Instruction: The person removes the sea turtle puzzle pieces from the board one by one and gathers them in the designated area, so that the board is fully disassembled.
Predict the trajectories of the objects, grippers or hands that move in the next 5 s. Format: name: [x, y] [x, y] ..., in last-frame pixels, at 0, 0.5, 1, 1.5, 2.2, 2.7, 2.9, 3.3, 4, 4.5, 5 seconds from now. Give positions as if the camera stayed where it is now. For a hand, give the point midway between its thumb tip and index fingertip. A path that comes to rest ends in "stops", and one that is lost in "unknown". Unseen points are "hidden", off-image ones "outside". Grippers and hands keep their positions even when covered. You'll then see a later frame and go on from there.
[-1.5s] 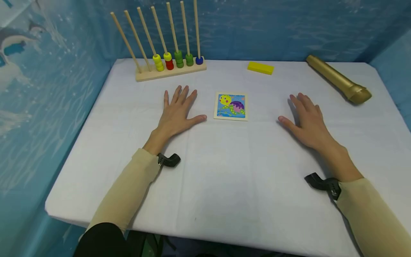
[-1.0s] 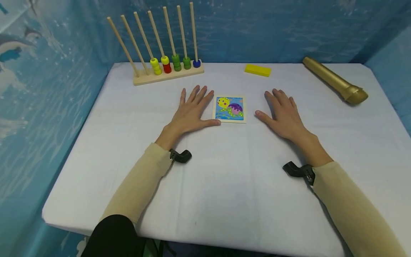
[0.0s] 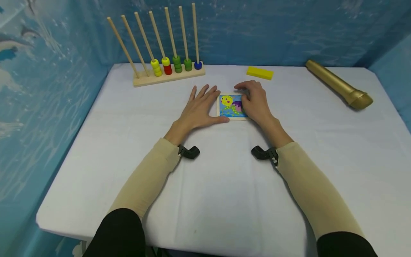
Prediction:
blue and yellow corner puzzle piece: [224, 99] [224, 99] [224, 99] [224, 99] [223, 98] [222, 98] [222, 97] [222, 97] [261, 90] stops
right hand: [245, 90] [236, 96] [234, 98] [236, 96] [236, 95] [235, 92] [233, 92] [231, 91] [271, 84] [269, 82] [240, 95]

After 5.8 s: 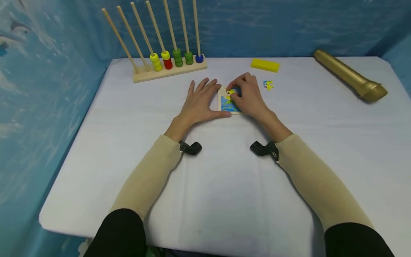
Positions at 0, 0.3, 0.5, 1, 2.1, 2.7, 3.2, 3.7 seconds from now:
yellow and blue edge puzzle piece: [232, 92] [233, 91] [234, 90] [235, 91] [234, 90] [271, 75] [281, 82] [280, 83]
right hand: [237, 92] [239, 89] [241, 87] [241, 90] [240, 89] [280, 71] [293, 74] [292, 77]

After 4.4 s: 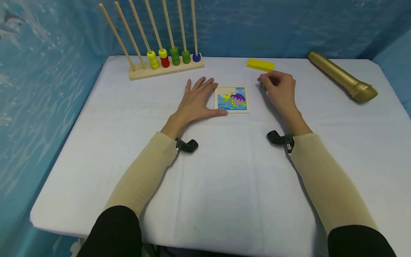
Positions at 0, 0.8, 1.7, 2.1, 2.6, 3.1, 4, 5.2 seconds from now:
blue corner puzzle piece with purple tab: [240, 91] [239, 91] [241, 90] [241, 89] [266, 76] [294, 80] [295, 84] hidden
right hand: [267, 76] [249, 91] [249, 91] [250, 90] [277, 73] [308, 77] [307, 80] [294, 73]

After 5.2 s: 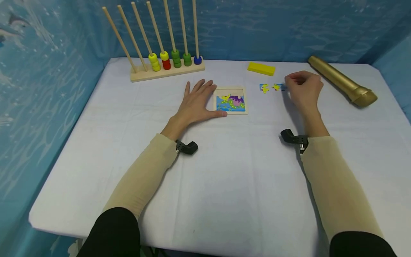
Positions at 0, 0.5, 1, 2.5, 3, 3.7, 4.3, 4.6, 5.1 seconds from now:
blue puzzle piece with yellow flipper: [222, 99] [222, 99] [222, 99] [243, 94] [265, 97] [264, 98] [268, 97] stops
right hand: [294, 77] [250, 88] [235, 98] [254, 89] [277, 92] [274, 90] [246, 95] [244, 98] [242, 100]

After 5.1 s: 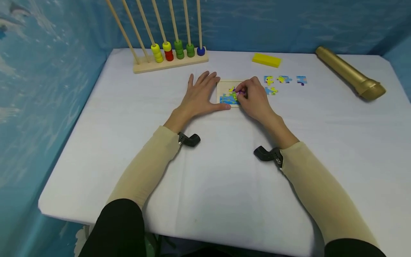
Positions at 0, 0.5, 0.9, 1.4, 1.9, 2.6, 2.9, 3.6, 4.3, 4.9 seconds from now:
yellow, green and purple puzzle piece: [234, 93] [234, 93] [234, 93] [234, 93] [235, 92] [235, 91] [240, 87] [287, 87] [285, 91] [285, 92]
right hand: [245, 93] [246, 91] [246, 92] [246, 92] [247, 91] [245, 87] [250, 83] [300, 82] [298, 83] [272, 90]

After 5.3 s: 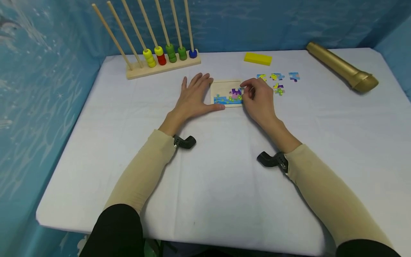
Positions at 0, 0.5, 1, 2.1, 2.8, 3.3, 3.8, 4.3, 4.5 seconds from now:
purple, pink and blue puzzle piece: [236, 92] [236, 92] [236, 92] [237, 91] [270, 82] [299, 89] stops
right hand: [251, 89] [244, 92] [244, 93] [244, 91] [283, 76] [315, 82] [310, 86] stops

